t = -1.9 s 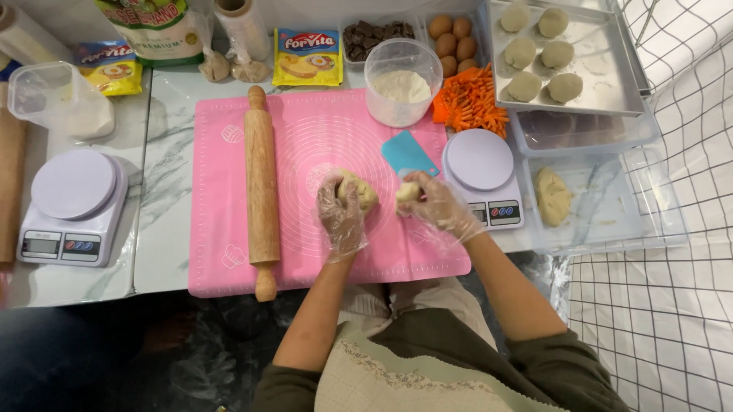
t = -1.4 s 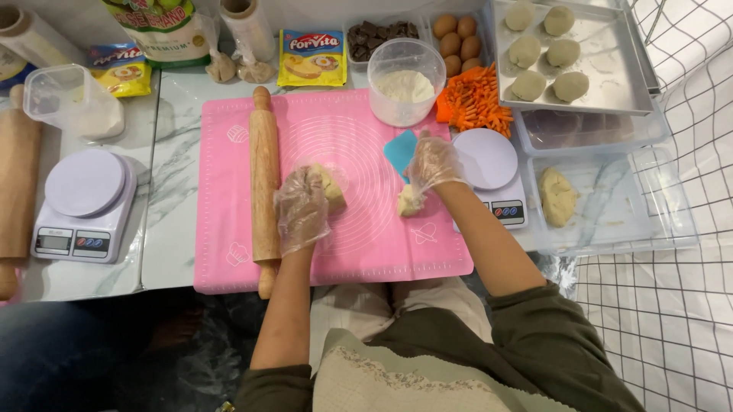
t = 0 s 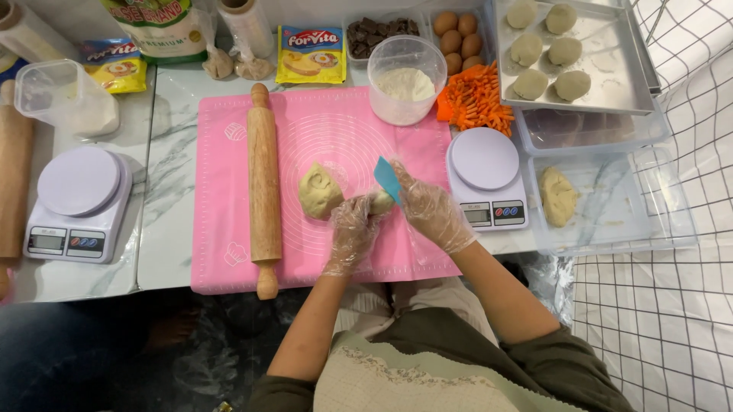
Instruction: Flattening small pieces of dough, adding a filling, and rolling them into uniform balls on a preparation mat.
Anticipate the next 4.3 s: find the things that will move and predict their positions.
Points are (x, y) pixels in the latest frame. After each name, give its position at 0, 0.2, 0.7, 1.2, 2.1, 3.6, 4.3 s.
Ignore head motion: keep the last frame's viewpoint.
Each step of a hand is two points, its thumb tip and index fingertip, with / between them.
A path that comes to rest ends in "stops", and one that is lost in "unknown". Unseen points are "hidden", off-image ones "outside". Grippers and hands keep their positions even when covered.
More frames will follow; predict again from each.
blue plastic dough scraper: (388, 180) (387, 183) (377, 181) (408, 151) (407, 160) stops
small dough portion: (379, 203) (379, 203) (378, 204) (372, 204) (399, 188) (501, 163) (501, 163)
left hand: (380, 215)/(374, 199) (378, 218)/(374, 200) (382, 218)/(378, 197) (381, 213)/(374, 195) (381, 219)/(352, 188) (347, 210)/(340, 194) (316, 205)/(310, 194)
right hand: (403, 190)/(393, 166) (398, 189)/(395, 166) (389, 195)/(385, 172) (407, 158)/(417, 124) (395, 192)/(398, 172) (427, 197)/(428, 189) (365, 176)/(366, 161)

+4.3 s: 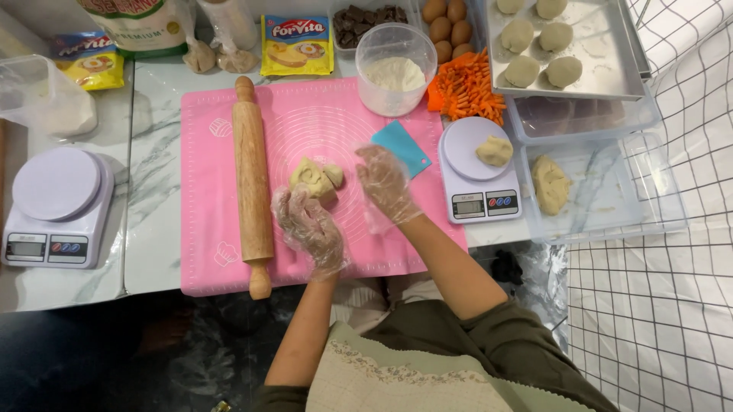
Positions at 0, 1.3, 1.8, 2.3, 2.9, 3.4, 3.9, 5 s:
blue plastic dough scraper: (401, 149) (401, 149) (401, 149) (405, 157) (387, 174) (371, 173) (358, 171) (409, 159)
small dough portion: (494, 151) (487, 156) (393, 188) (376, 188) (369, 194) (366, 195) (363, 194) (369, 197)
left hand: (307, 199)/(300, 189) (319, 199)/(317, 190) (378, 212)/(355, 190) (393, 202)/(370, 181) (375, 210)/(363, 192) (373, 209)/(362, 192) stops
right hand: (356, 169)/(357, 152) (484, 159)/(497, 138) (386, 191)/(405, 191) (418, 173)/(417, 124) (395, 183)/(394, 155) (391, 186)/(376, 160) (376, 187)/(362, 166) (371, 213)/(362, 187)

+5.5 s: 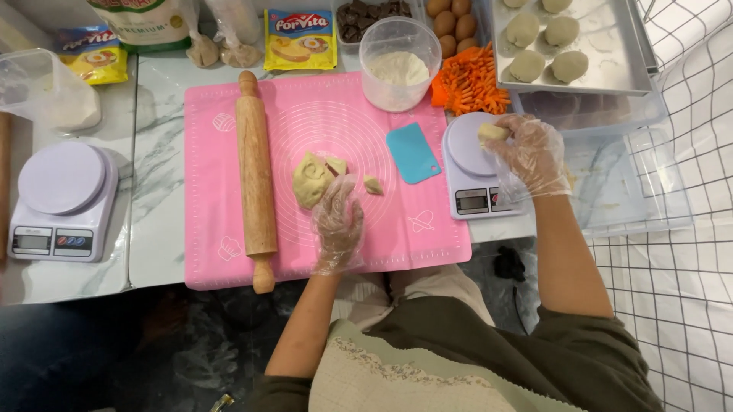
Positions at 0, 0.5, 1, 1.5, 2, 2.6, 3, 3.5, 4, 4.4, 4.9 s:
large lump of dough: (312, 181) (312, 181) (312, 181) (312, 181) (312, 181) (312, 181) (312, 181) (310, 182) (316, 177) (313, 175) (360, 194)
small dough portion: (493, 134) (491, 139) (491, 139) (491, 139) (487, 140) (442, 131) (351, 107) (343, 117) (349, 126) stops
wedge-shaped dough scrap: (337, 166) (337, 166) (337, 166) (337, 166) (337, 166) (337, 166) (337, 166) (337, 166) (338, 168) (396, 176) (481, 188)
left hand: (356, 199)/(354, 182) (352, 199)/(351, 183) (345, 199)/(346, 183) (344, 198)/(343, 184) (328, 201)/(326, 187) (297, 202)/(297, 192) (296, 200)/(302, 193) (310, 193)/(289, 180) (342, 198)/(296, 160) (338, 189)/(301, 161) (381, 214)/(349, 179)
right hand: (485, 144)/(495, 126) (504, 137)/(518, 120) (519, 142)/(527, 124) (517, 142)/(523, 128) (484, 139)/(503, 116) (437, 121)/(434, 108) (343, 104)/(355, 107) (346, 128)/(343, 111) (336, 176)/(337, 161) (400, 167)/(399, 157) (555, 190)/(570, 180)

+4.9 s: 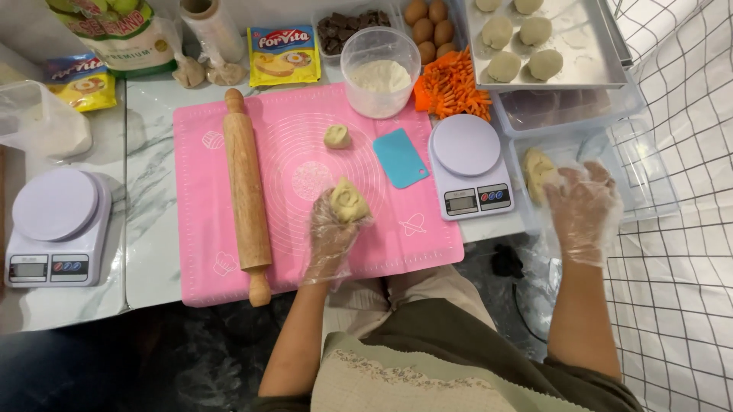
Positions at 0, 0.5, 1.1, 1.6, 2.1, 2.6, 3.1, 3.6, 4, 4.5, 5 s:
blue plastic dough scraper: (400, 158) (385, 150) (378, 160) (338, 187) (329, 189) (336, 189) (331, 199) (329, 208) (351, 185) (344, 186) (338, 187)
wedge-shaped dough scrap: (468, 189) (566, 196) stops
left hand: (370, 221)/(337, 189) (342, 215)/(316, 191) (351, 216)/(333, 201) (349, 199)/(334, 197) (347, 203)/(335, 201) (345, 204)/(333, 199) (347, 208)/(334, 202) (343, 205)/(334, 200) stops
right hand: (540, 186)/(554, 175) (383, 175)/(407, 135) (388, 167)/(395, 141) (352, 189)/(354, 173) (345, 199)/(333, 166) (354, 192)/(342, 158) (342, 209)/(335, 175) (347, 212)/(345, 206) (359, 187)/(358, 152) (333, 194)/(333, 185) (346, 201)/(340, 166)

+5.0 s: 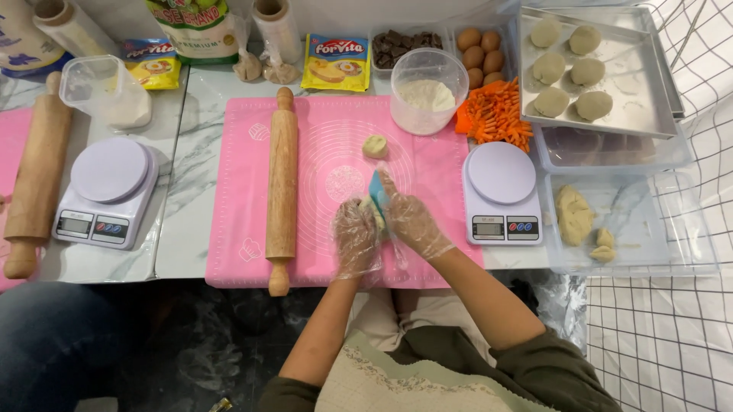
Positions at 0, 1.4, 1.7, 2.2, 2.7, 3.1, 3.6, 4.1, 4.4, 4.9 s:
blue plastic dough scraper: (377, 192) (414, 161) (393, 180) (385, 184) (409, 159) (436, 164) stops
small dough portion: hidden (401, 201) (401, 201) (401, 201) (401, 201) (401, 201) (404, 206) (416, 209) (490, 177) (543, 181)
small dough offcut: hidden hidden hidden hidden (400, 183) (400, 183) (388, 194) (376, 205) (369, 212) (388, 228)
left hand: (370, 208)/(364, 202) (364, 210)/(366, 199) (364, 210)/(366, 199) (366, 211)/(368, 201) (368, 211)/(368, 203) (368, 210)/(368, 203) (396, 226)/(396, 187) (402, 218)/(398, 212) (376, 217)/(376, 209) (397, 220)/(390, 218)
right hand: (378, 208)/(378, 173) (427, 167)/(427, 157) (406, 169)/(408, 173) (404, 188)/(395, 179) (417, 158)/(416, 142) (407, 174)/(427, 165) (400, 218)/(398, 193) (389, 225)/(396, 203) (475, 175)/(484, 169) (525, 154)/(530, 142)

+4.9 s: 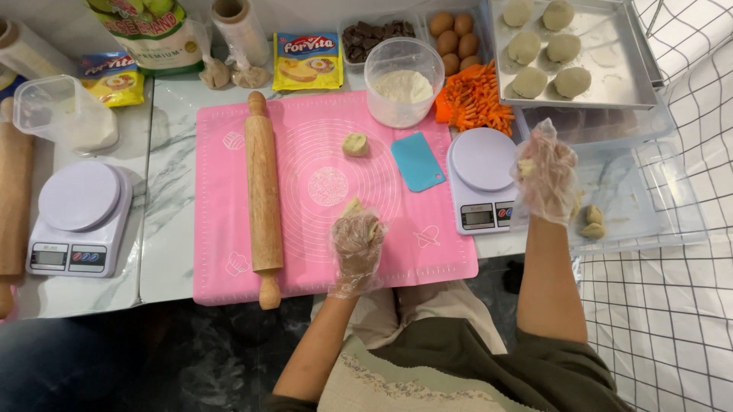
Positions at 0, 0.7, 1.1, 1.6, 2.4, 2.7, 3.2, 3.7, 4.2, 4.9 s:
blue plastic dough scraper: (417, 161) (417, 161) (417, 161) (417, 161) (403, 158) (397, 170) (508, 127) (496, 128) (425, 168) (411, 184)
small dough portion: (527, 168) (484, 156) (484, 156) (484, 156) (484, 156) (484, 156) (484, 156) (481, 151) (392, 201) (389, 210)
small dough offcut: (376, 230) (371, 228) (375, 216) (389, 222) hidden hidden (337, 198) (328, 199) stops
left hand: (384, 222)/(377, 220) (383, 227)/(376, 217) (386, 215)/(373, 203) (391, 224)/(375, 205) (384, 222)/(377, 196) (374, 214)/(369, 196) (340, 205)/(331, 194) (336, 207)/(322, 190) (383, 215)/(370, 204) (400, 222)/(380, 191)
right hand: (507, 141)/(511, 129) (513, 147)/(509, 125) (396, 229)/(401, 206) (381, 230)/(385, 209) (401, 178)/(415, 147) (389, 190)/(413, 146) (493, 141)/(505, 139) (475, 143)/(501, 140) (411, 191)/(415, 183) (419, 193)/(418, 167)

